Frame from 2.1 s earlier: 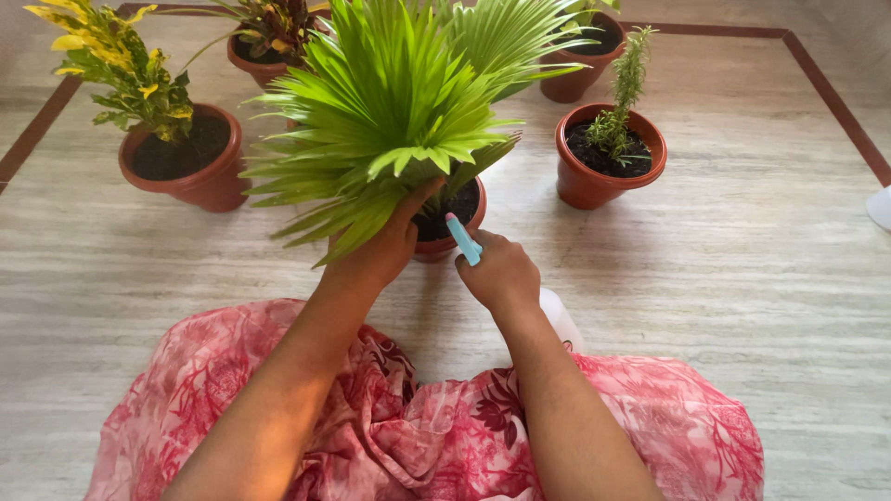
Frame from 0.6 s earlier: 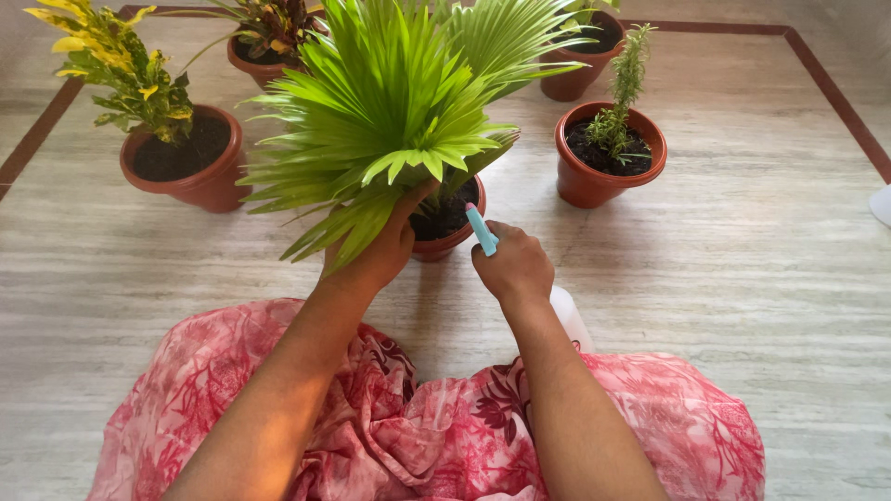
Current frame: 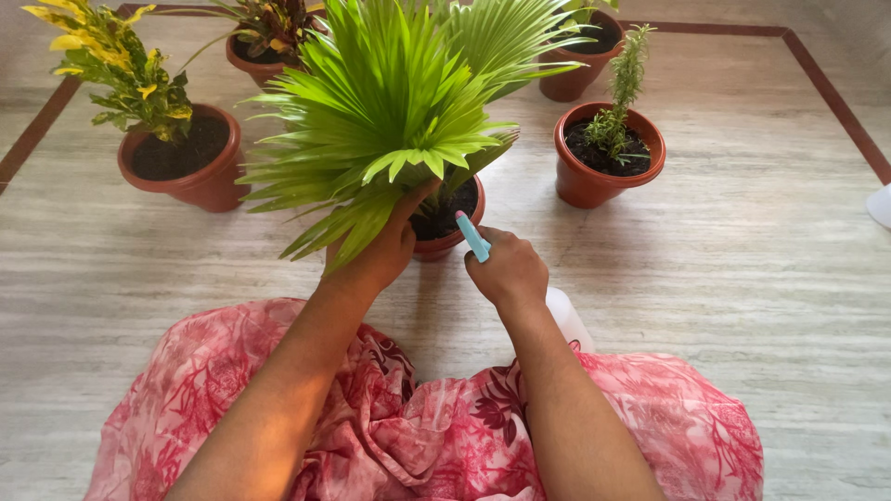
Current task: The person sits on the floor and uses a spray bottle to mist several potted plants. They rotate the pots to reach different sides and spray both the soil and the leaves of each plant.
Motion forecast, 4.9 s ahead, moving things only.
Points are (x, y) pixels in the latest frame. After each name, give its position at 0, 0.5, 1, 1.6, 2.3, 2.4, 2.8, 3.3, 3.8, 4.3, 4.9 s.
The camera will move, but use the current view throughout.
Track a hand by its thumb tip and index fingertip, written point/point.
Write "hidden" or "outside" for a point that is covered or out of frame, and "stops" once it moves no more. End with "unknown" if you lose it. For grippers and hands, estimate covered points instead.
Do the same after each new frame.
left hand: (403, 227)/(433, 178) (403, 228)/(437, 176) (414, 241)/(438, 182) (417, 245)/(390, 243) (358, 211)/(365, 214) (356, 210)/(356, 213) (441, 259)/(445, 238) (421, 252)/(422, 184) (418, 251)/(423, 185) (419, 252)/(420, 186) (425, 242)/(409, 182)

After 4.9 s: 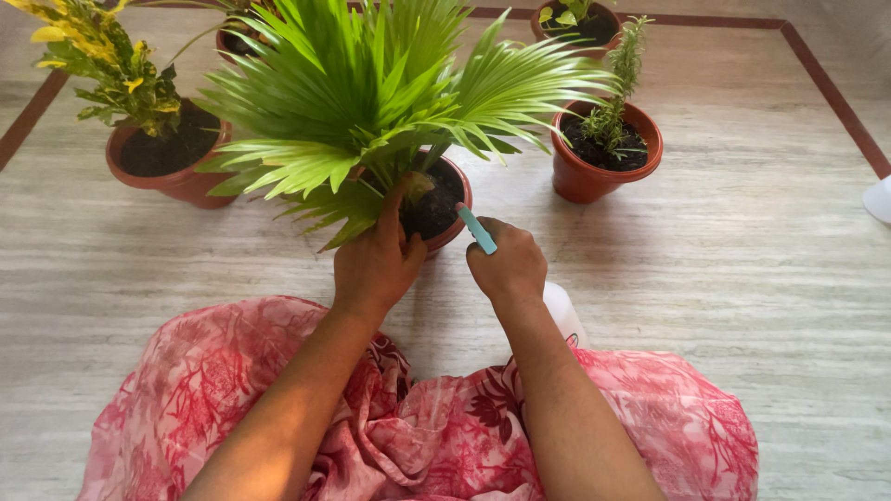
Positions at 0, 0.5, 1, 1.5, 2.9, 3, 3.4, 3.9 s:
spray bottle with blue trigger head: (482, 235) (484, 236) (475, 240) (460, 249) stops
left hand: (417, 239)/(400, 177) (429, 251)/(426, 199) (413, 248)/(400, 235) (398, 247)/(372, 234) (368, 231)/(336, 211) (376, 234)/(329, 232) (370, 230)/(335, 205) (394, 239)/(352, 234)
right hand: (481, 247)/(472, 222) (481, 244)/(474, 225) (471, 250)/(460, 231) (463, 262)/(450, 239) stops

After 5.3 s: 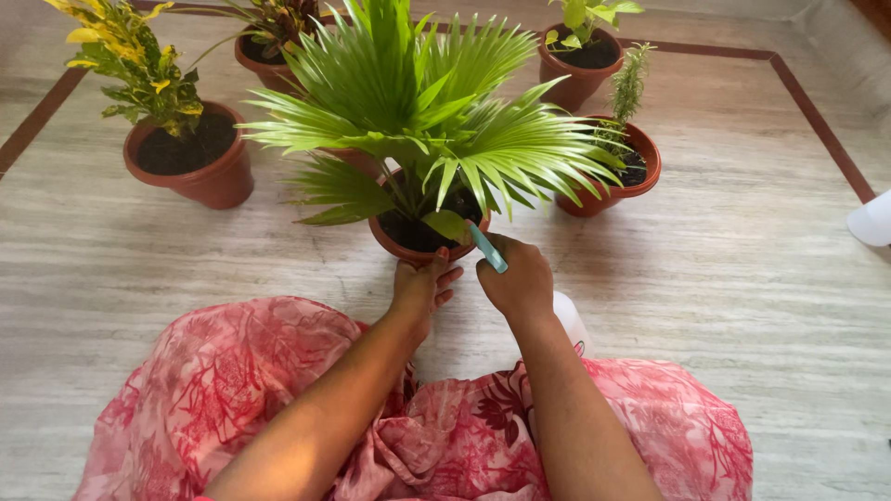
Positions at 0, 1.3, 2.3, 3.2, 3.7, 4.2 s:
spray bottle with blue trigger head: (491, 253) (503, 262) (475, 256) (462, 260) (471, 256) (473, 257)
left hand: (446, 249)/(450, 254) (432, 220)/(429, 202) (421, 257)/(421, 244) (419, 256)/(418, 244) (421, 255)/(421, 236) (393, 192)/(310, 160)
right hand: (487, 261)/(480, 237) (481, 251)/(476, 236) (472, 263)/(465, 240) (465, 270)/(458, 254) (463, 257)/(459, 235) (467, 258)/(457, 224)

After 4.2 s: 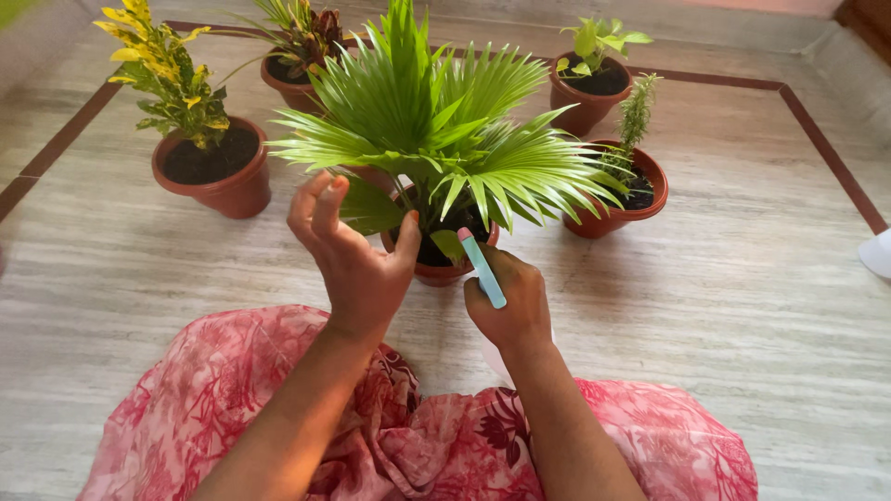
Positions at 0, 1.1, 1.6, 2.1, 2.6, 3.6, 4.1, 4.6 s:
spray bottle with blue trigger head: (486, 276) (499, 273) (512, 269) (503, 266) (495, 263) stops
left hand: (411, 211)/(337, 180) (411, 167)/(413, 144) (421, 241)/(391, 202) (406, 281)/(385, 268) (416, 265)/(400, 259) (404, 266)/(396, 248) (395, 261)/(385, 244) (433, 271)/(397, 258)
right hand: (480, 276)/(470, 243) (492, 271)/(485, 244) (502, 269)/(494, 245) (499, 269)/(494, 257) (494, 271)/(493, 264) (489, 275)/(487, 263) (488, 274)/(487, 268) (489, 275)/(483, 256)

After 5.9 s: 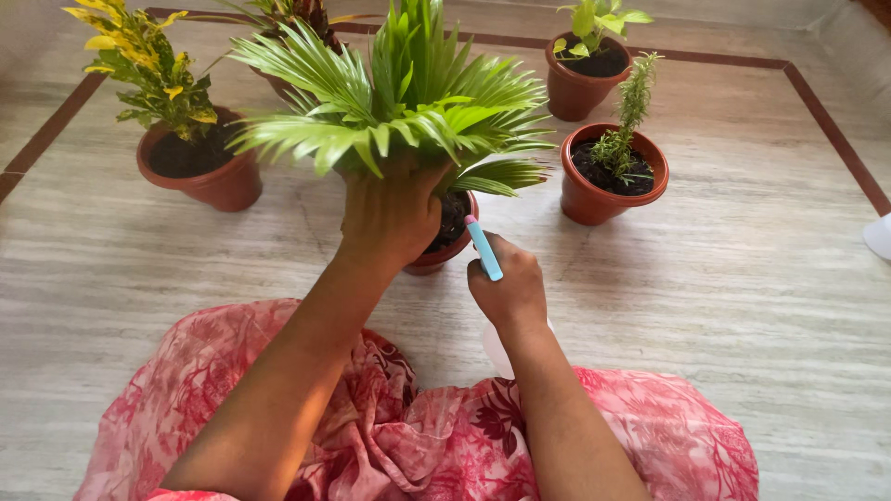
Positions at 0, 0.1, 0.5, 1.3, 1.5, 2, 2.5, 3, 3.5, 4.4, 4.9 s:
left hand: (429, 196)/(449, 158) (420, 192)/(449, 154) (413, 194)/(439, 167) (421, 214)/(416, 206) (423, 216)/(416, 209) (422, 219)/(415, 211) stops
right hand: (482, 260)/(475, 236) (476, 255)/(474, 244) (471, 255)/(471, 252) (467, 252)/(470, 257) (469, 251)/(470, 255) (471, 249)/(471, 250) (477, 244)/(475, 242) (489, 241)/(484, 241) (483, 241)/(483, 253) (465, 248)/(466, 250) (472, 245)/(473, 245)

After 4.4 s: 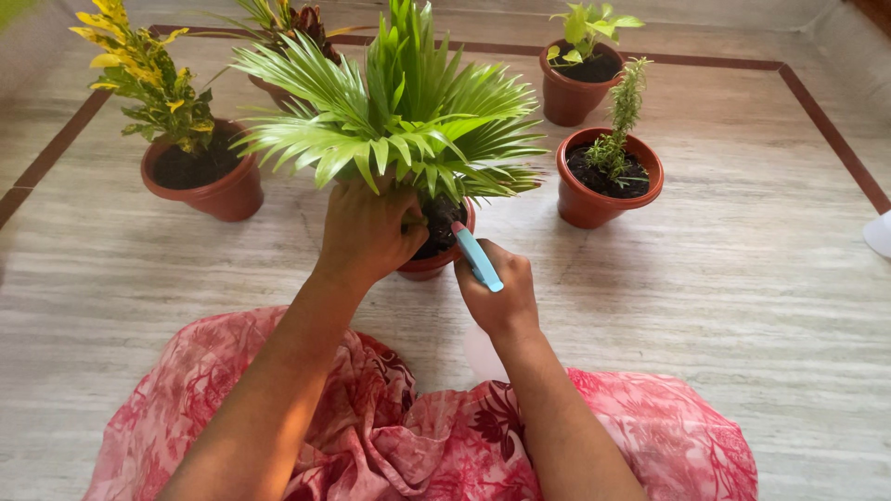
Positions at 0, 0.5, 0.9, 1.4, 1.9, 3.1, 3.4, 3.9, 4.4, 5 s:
fan palm in terracotta-colored pot: (408, 147) (407, 148) (409, 147) (409, 148) (408, 149) (410, 158) (406, 160) (406, 163) (404, 163) (396, 162)
spray bottle with blue trigger head: (480, 263) (485, 263) (493, 264) (509, 257) (510, 256) (489, 267) (492, 267) (484, 259) (468, 265) (474, 258)
left hand: (422, 230)/(409, 222) (421, 231)/(409, 219) (423, 233)/(412, 215) (417, 234)/(419, 203) (418, 238)/(413, 185) (424, 241)/(404, 204) (424, 292)/(380, 257) (410, 255)/(383, 250) (366, 241)/(370, 235) (433, 269)/(443, 243)
right hand: (461, 253)/(462, 255) (467, 250)/(468, 250) (472, 247)/(468, 239) (485, 241)/(484, 239) (487, 240)/(483, 241) (470, 254)/(473, 253) (470, 253)/(476, 251) (463, 270)/(487, 219) (453, 285)/(456, 253) (460, 276)/(466, 242)

